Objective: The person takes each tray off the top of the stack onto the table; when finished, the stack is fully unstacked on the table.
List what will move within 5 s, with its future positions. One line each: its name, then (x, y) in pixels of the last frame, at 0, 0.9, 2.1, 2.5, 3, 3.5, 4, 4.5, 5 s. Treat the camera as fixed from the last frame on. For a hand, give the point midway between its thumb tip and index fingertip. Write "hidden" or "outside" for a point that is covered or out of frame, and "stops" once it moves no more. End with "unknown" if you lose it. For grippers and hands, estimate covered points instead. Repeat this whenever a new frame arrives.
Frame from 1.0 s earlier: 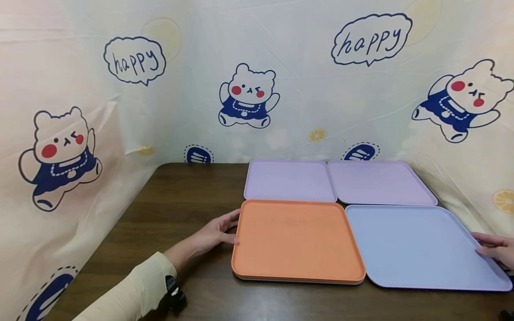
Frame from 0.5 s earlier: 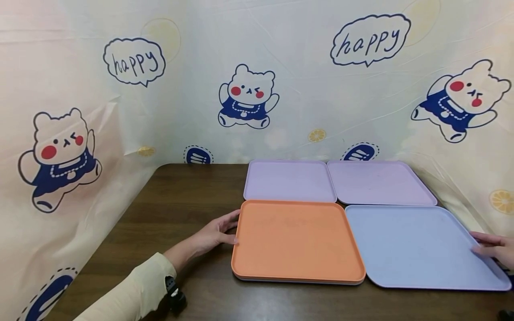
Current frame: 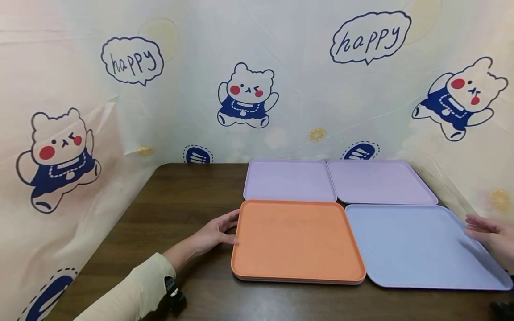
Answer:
orange plastic tray: (296, 238) (296, 238) (296, 238) (296, 238) (296, 238) (295, 237) (292, 234) (288, 234) (285, 230)
left hand: (234, 224) (233, 224) (235, 226) (235, 226) (234, 226) (234, 223) (231, 218) (226, 220) (223, 222)
right hand: (453, 218) (378, 212) (342, 224) (342, 226) stops

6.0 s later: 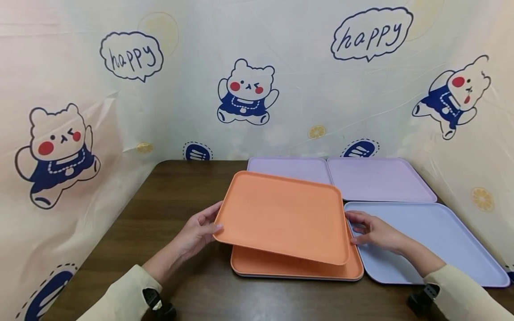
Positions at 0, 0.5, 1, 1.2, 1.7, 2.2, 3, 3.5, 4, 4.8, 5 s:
orange plastic tray: (283, 214) (261, 195) (228, 181) (214, 177) (193, 172) (189, 177) (192, 179) (196, 178) (201, 177) stops
left hand: (217, 213) (196, 200) (162, 190) (150, 187) (131, 183) (128, 182) (136, 190) (139, 195) (145, 191) (145, 190) (146, 186)

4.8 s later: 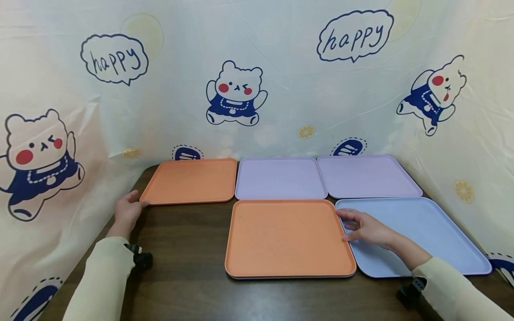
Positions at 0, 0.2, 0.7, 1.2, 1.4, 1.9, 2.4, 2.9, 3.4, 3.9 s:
left hand: (133, 195) (134, 192) (175, 194) (217, 216) (223, 220) (227, 227) (227, 232) (225, 231) (224, 227) (222, 225)

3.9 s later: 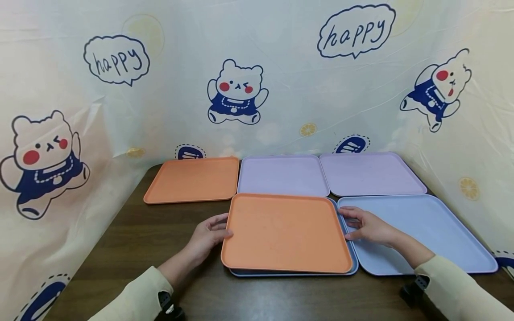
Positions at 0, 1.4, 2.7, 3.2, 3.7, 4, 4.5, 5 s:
orange plastic tray: (284, 232) (257, 224) hidden hidden (173, 236) stops
left hand: (224, 223) (194, 214) unknown

